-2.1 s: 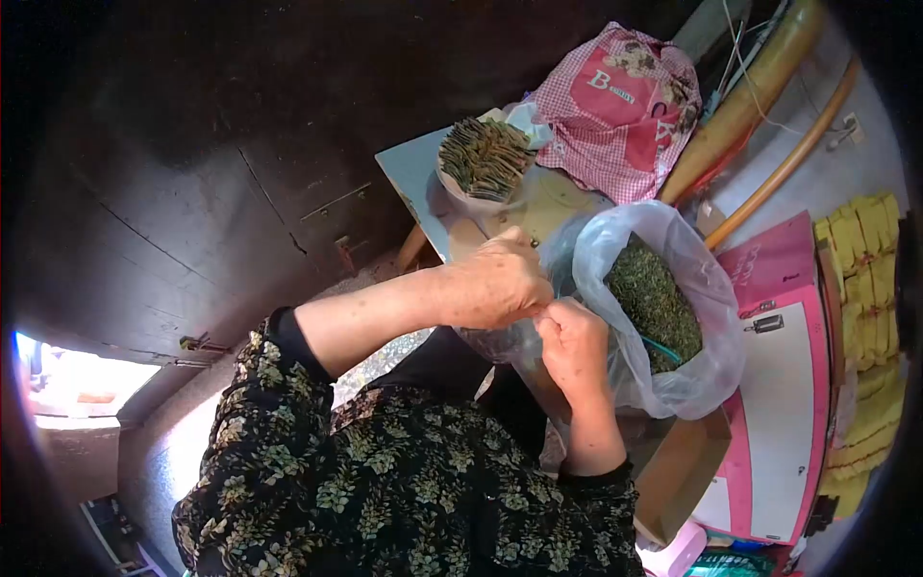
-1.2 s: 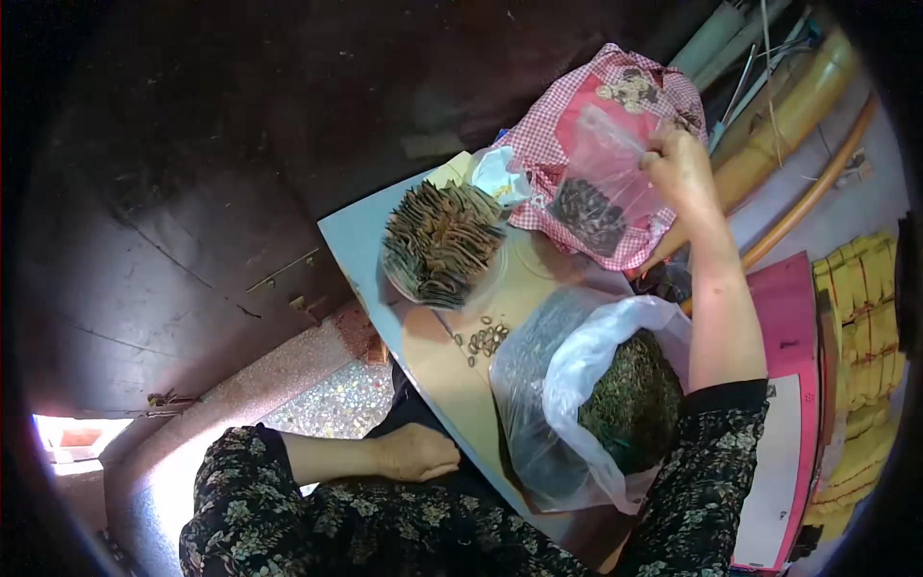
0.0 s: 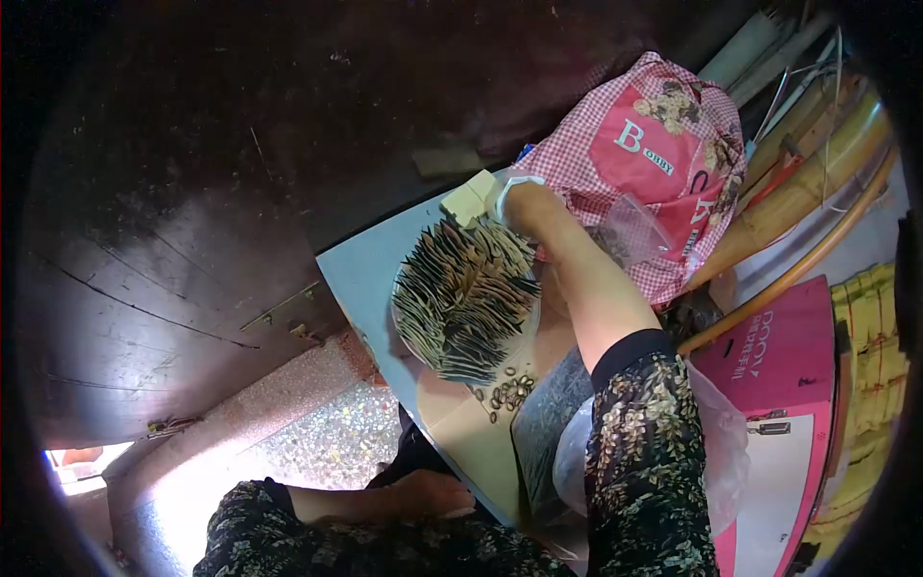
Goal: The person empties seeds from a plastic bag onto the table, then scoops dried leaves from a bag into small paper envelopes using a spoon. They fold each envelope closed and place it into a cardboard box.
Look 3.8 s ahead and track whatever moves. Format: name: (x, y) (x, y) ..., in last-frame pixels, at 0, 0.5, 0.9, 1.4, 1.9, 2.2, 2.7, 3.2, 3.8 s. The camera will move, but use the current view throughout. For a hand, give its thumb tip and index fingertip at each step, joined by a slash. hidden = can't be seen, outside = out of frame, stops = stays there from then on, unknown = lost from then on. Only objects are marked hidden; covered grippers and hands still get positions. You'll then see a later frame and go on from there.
small tan paper envelope: hidden hidden hidden hidden hidden hidden (501, 495) outside outside
left hand: (466, 511)/(463, 505) (467, 512)/(463, 505) (470, 513)/(469, 504) (478, 526)/(473, 516) (427, 452)/(421, 444) (451, 405)/(454, 402) (486, 488)/(486, 491) outside outside
right hand: (516, 219)/(514, 213) (535, 188)/(532, 182) outside unknown

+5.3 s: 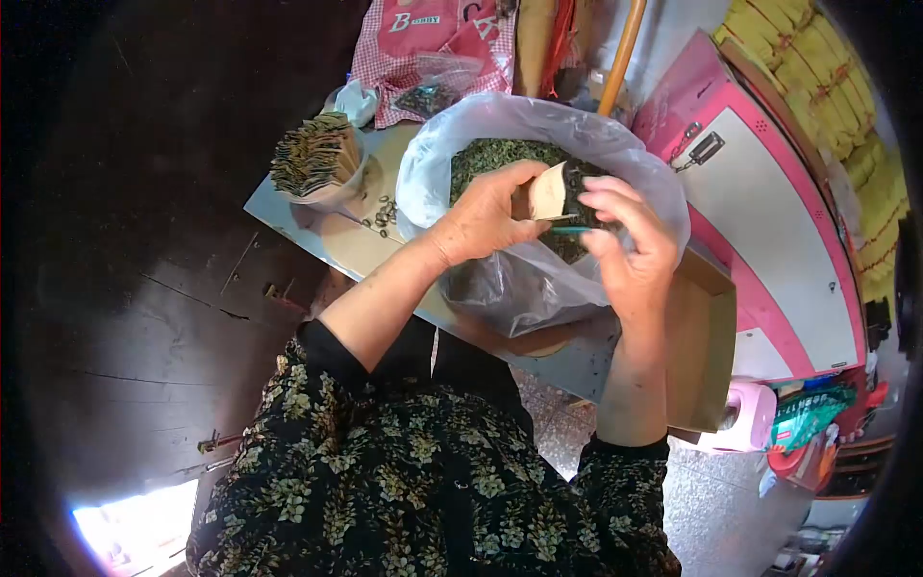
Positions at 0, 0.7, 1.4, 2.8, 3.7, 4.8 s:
small tan paper envelope: (542, 195) (541, 198) (540, 200) (518, 175) (521, 180) (528, 189)
green plastic spoon: (567, 229) hidden hidden (548, 226) (561, 219) (600, 208)
left hand: (549, 227)/(553, 179) (528, 226)/(538, 174) (527, 221)/(541, 177) (518, 215)/(514, 165) (517, 219)/(521, 171) (523, 221)/(526, 177)
right hand: (588, 227)/(592, 195) (567, 222)/(565, 199) (548, 215)/(537, 202) (573, 220)/(571, 215) (595, 215)/(591, 210) (647, 219)/(643, 212)

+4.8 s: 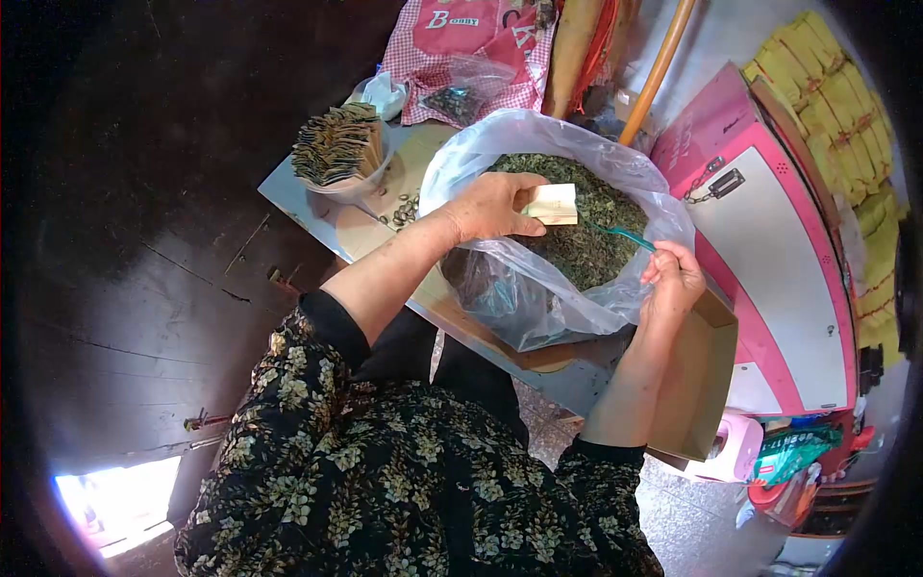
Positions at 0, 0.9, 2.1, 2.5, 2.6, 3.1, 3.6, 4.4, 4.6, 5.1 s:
green plastic spoon: (617, 232) (612, 242) (575, 191) (649, 199) (649, 219) (630, 215) (636, 205) (630, 234) (613, 229) (645, 208)
left hand: (540, 236)/(547, 191) (543, 232)/(543, 191) (557, 227)/(550, 184) stops
right hand: (662, 249)/(658, 242) (648, 257)/(645, 250) (602, 208)/(590, 204) (699, 227)/(692, 214) (682, 231)/(675, 219) (663, 223)/(658, 217) (681, 211)/(675, 204) (662, 234)/(656, 231) (644, 234)/(636, 227) (688, 216)/(681, 211)

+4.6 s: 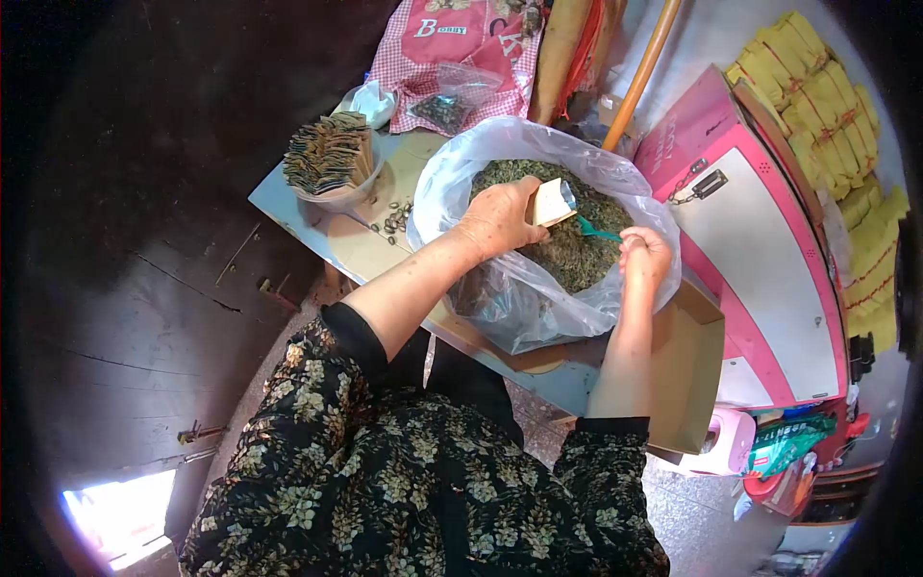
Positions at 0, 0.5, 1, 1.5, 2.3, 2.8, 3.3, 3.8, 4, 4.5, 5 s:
small tan paper envelope: (551, 203) (551, 204) (548, 202) (550, 202) (550, 204) (548, 200) (559, 194) (568, 198) (574, 199) (566, 199) (557, 195)
green plastic spoon: (600, 234) (631, 213) (591, 196) (588, 224) (598, 200) (615, 217) (590, 245) stops
left hand: (543, 234)/(535, 193) (543, 235)/(537, 194) (542, 235)/(534, 192) (543, 233)/(533, 195) (541, 236)/(534, 196) (545, 233)/(532, 188) (559, 227)/(546, 178) (561, 236)/(550, 178) (563, 238)/(551, 185) (558, 231)/(547, 184) (542, 222)/(525, 183)
right hand: (630, 237)/(622, 231) (673, 220)/(665, 215) (620, 198)/(612, 196) (615, 225)/(606, 221) (634, 200)/(622, 197) (646, 230)/(641, 223) (610, 224)/(609, 206) (601, 197)/(601, 185) (602, 198)/(601, 192) (583, 217)/(580, 186) (603, 213)/(601, 195)

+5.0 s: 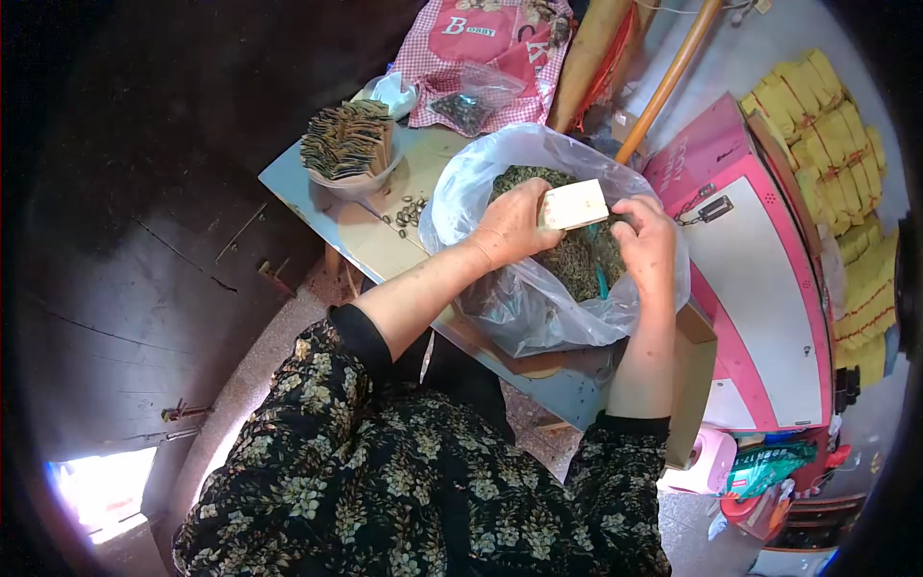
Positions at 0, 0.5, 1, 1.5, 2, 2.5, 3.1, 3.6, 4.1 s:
small tan paper envelope: (574, 206) (583, 212) (582, 219) (720, 345) (704, 342) stops
left hand: (558, 231)/(545, 191) (579, 248)/(583, 217) (569, 237)/(570, 211) (434, 357)/(451, 344) (432, 349)/(441, 341) (428, 350)/(439, 341) (439, 352)/(445, 341) (352, 207)/(354, 197) (358, 187)/(349, 189)
right hand: (617, 228)/(617, 211) (615, 219)/(614, 208) (614, 215)/(614, 212) (742, 349)/(741, 348) (724, 341)/(724, 341) (723, 335)/(723, 336) (721, 326)/(731, 323) (706, 291)/(710, 279) (692, 311)/(693, 301)

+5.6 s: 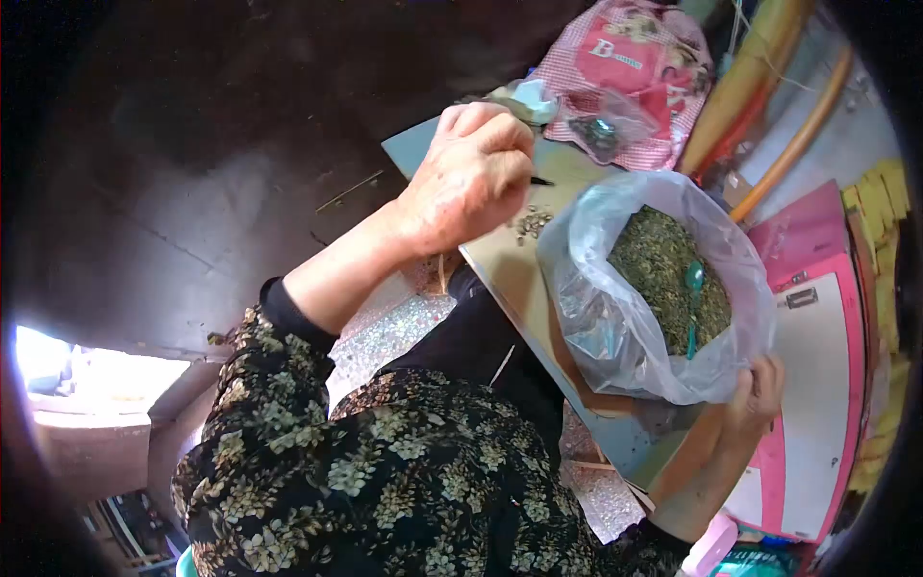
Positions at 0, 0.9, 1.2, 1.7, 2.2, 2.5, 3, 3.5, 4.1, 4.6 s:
small tan paper envelope: (531, 179) (711, 266) (699, 259) (712, 265) (711, 286) (711, 296) (711, 264) (683, 248) (675, 247) (673, 244)
green plastic spoon: (694, 306) (694, 306) (694, 306) (694, 306) (694, 306) (694, 306) (699, 303) (703, 300) (719, 267) (714, 300)
left hand: (515, 188)/(516, 183) (694, 300)/(711, 273) (685, 274)/(705, 260) (681, 268)/(708, 244) (676, 281)/(709, 255) (675, 302)/(715, 266) (688, 293)/(714, 250) (663, 285)/(685, 236) (658, 283)/(672, 235) (655, 279)/(669, 232)
right hand: (751, 376)/(755, 360) (712, 283)/(714, 271) (731, 277)/(760, 249) (724, 288)/(744, 264) (693, 326)/(699, 289) (687, 351)/(694, 295) (720, 321)/(717, 278) (700, 348)/(711, 350) (738, 294)/(739, 281) (740, 307)/(734, 304)

